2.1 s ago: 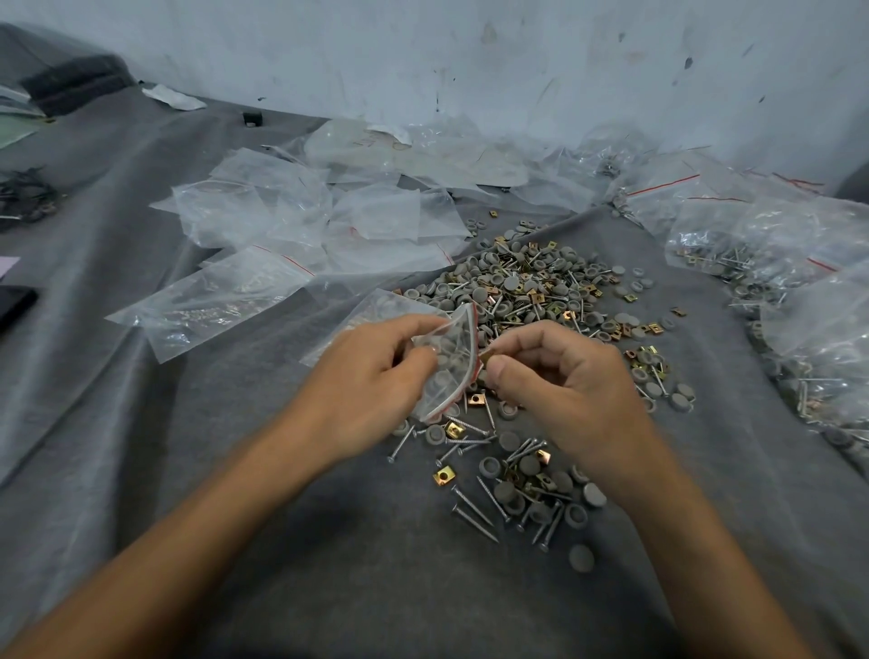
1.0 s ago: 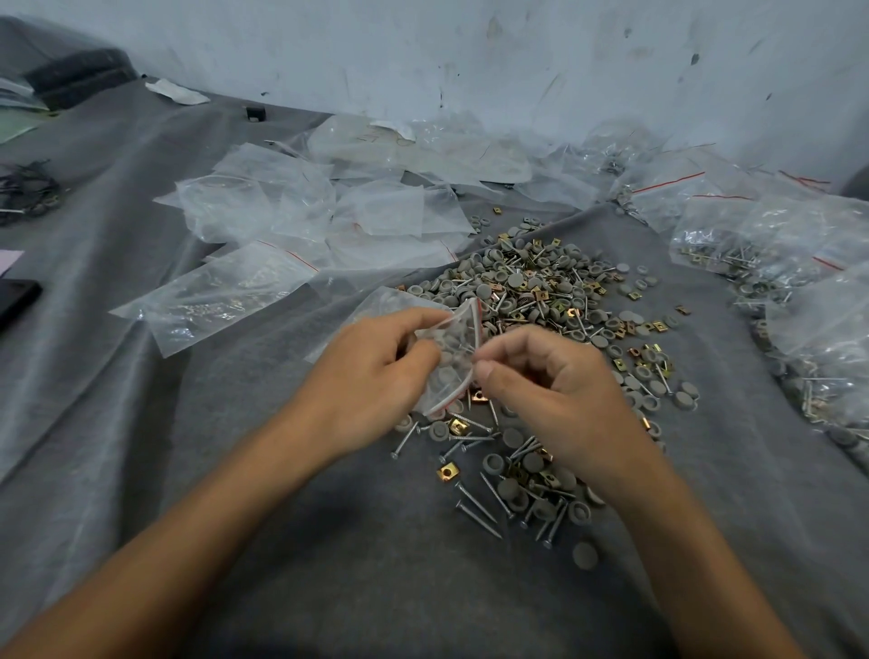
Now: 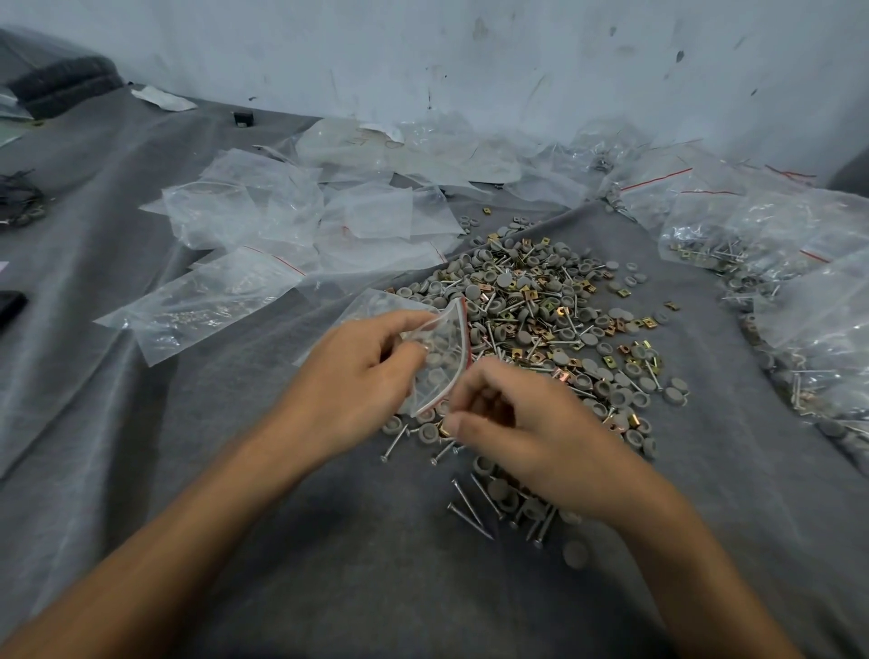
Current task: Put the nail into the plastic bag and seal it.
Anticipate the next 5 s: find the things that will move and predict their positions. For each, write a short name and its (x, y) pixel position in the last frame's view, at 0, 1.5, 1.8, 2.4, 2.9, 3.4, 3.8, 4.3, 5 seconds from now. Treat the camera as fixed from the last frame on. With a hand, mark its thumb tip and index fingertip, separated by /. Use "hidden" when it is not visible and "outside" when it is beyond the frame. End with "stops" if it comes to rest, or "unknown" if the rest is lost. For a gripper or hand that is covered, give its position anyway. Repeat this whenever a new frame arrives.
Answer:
left hand: (417, 342)/(453, 323) (414, 337)/(444, 306) (414, 338)/(445, 307) (420, 339)/(446, 311) (416, 339)/(445, 308) (415, 340)/(444, 309) (417, 341)/(446, 309) (425, 349)/(452, 321) (423, 343)/(448, 314)
right hand: (442, 429)/(451, 427) (469, 408)/(474, 403) (492, 363)/(494, 373) (464, 343)/(462, 374) (526, 322)/(518, 350) (544, 491)/(540, 474) (529, 440)/(535, 444) (460, 358)/(465, 374) (532, 440)/(546, 443)

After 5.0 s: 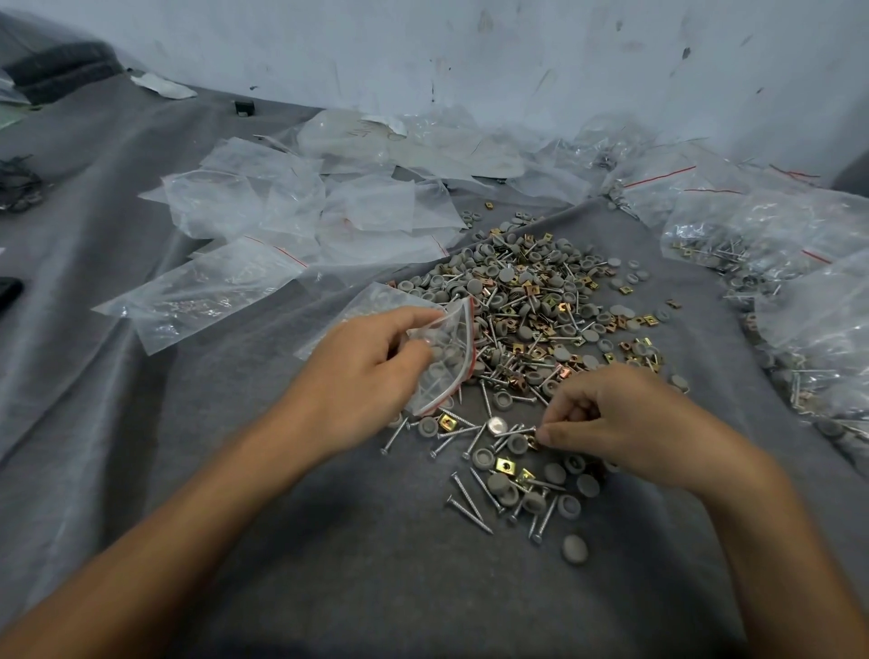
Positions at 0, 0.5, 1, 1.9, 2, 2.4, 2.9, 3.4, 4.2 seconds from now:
clear zip bag with red seal: (411, 340) (413, 340) (411, 340) (280, 268) (291, 271) (421, 346) (427, 352) (425, 335) (427, 336)
left hand: (425, 337)/(451, 308) (427, 338)/(452, 311) (420, 337)/(452, 308) (231, 246)/(259, 227) (249, 244)/(273, 228) (413, 341)/(441, 324) (427, 354)/(453, 330) (404, 333)/(434, 306) (406, 333)/(436, 307)
right hand: (533, 435)/(546, 438) (525, 450)/(531, 436) (540, 433)/(549, 435) (516, 452)/(528, 438) (524, 437)/(533, 422) (509, 373)/(512, 355) (478, 361)/(490, 352) (492, 458)/(488, 419) (505, 445)/(488, 434)

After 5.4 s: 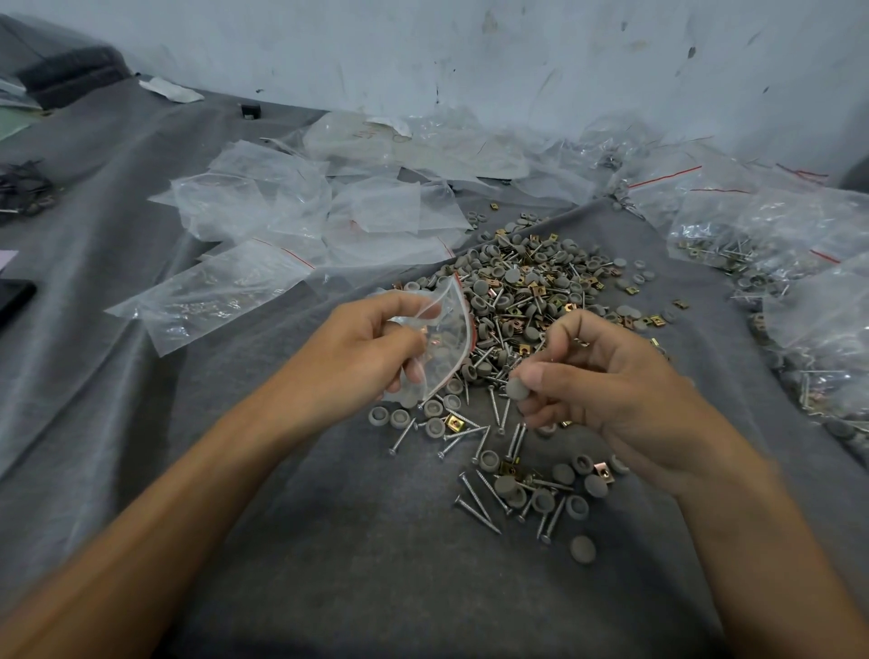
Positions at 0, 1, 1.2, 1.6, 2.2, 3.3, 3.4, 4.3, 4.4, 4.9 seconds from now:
round grey plastic cap: (517, 387) (545, 367) (491, 398) (377, 466) hidden hidden hidden hidden hidden hidden
right hand: (530, 380)/(552, 361) (547, 381)/(519, 347) (530, 370)/(512, 347) (462, 425)/(463, 414) (392, 447)/(376, 424) (454, 387)/(448, 387) (486, 354)/(475, 360) (468, 374)/(459, 369) (450, 395)/(445, 382) (454, 388)/(448, 373)

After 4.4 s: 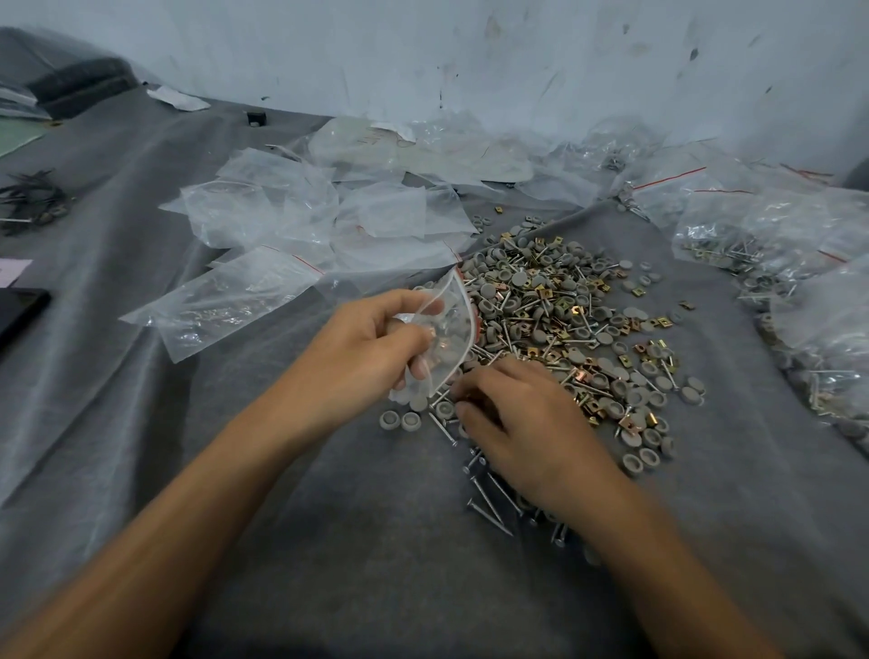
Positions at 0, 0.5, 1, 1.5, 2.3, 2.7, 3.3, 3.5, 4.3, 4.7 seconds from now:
right hand: (460, 399)/(454, 385) (463, 391)/(457, 376) (474, 410)/(475, 400) (474, 387)/(476, 390) (490, 346)/(481, 341) (473, 405)/(459, 398) (494, 341)/(497, 333) (484, 350)/(480, 328) (479, 404)/(483, 399) (477, 367)/(482, 350)

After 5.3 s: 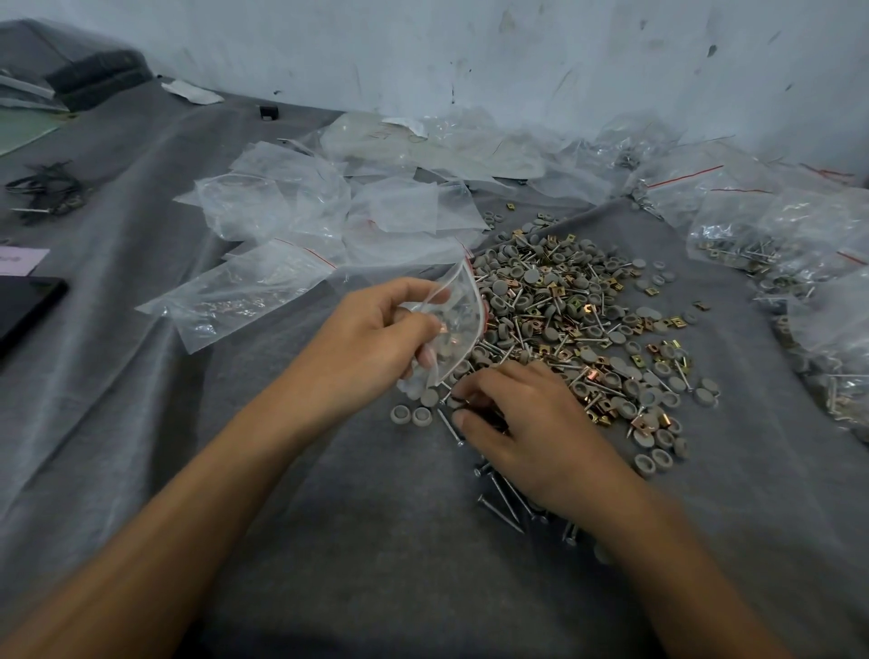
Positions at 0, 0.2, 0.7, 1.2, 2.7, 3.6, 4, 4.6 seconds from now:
clear zip bag with red seal: (448, 322) (448, 322) (453, 330) (440, 311) (466, 349) (508, 388) (514, 413) (515, 412)
left hand: (427, 320)/(455, 295) (429, 319)/(456, 297) (432, 325)/(460, 301) (422, 303)/(449, 289) (499, 377)/(499, 308) (489, 317)/(493, 312) (513, 347)/(522, 344) (508, 342)/(518, 333)
right hand: (454, 410)/(451, 393) (449, 415)/(452, 402) (502, 362)/(496, 359) (490, 353)/(495, 340) (505, 372)/(487, 338) (555, 325)/(560, 272) (524, 354)/(529, 358) (552, 354)/(543, 353)

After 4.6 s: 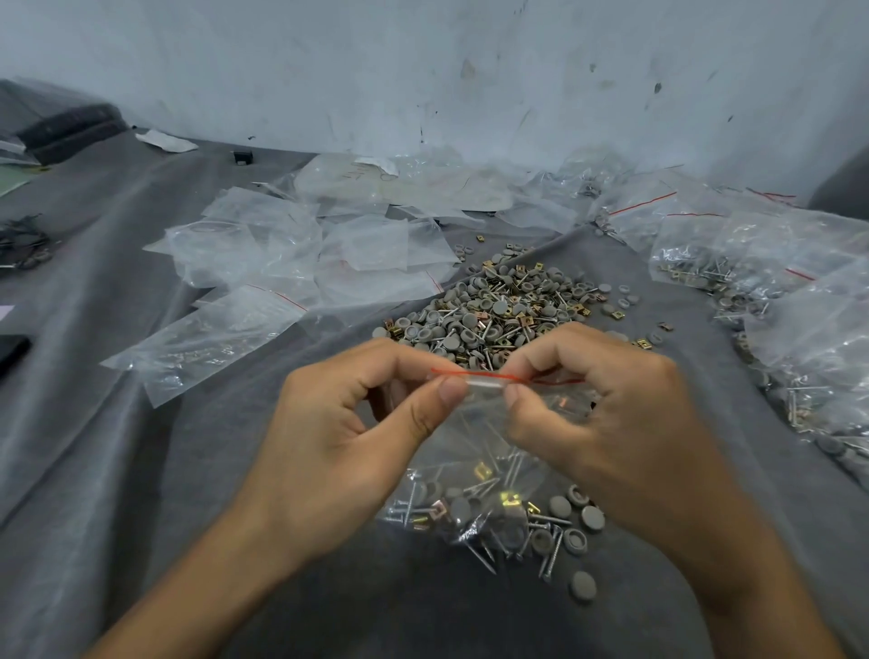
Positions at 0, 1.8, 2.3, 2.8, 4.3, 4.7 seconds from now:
clear zip bag with red seal: (472, 455) hidden hidden (825, 388) stops
clear zip bag with red seal: (205, 342) hidden hidden hidden (377, 362) (388, 370)

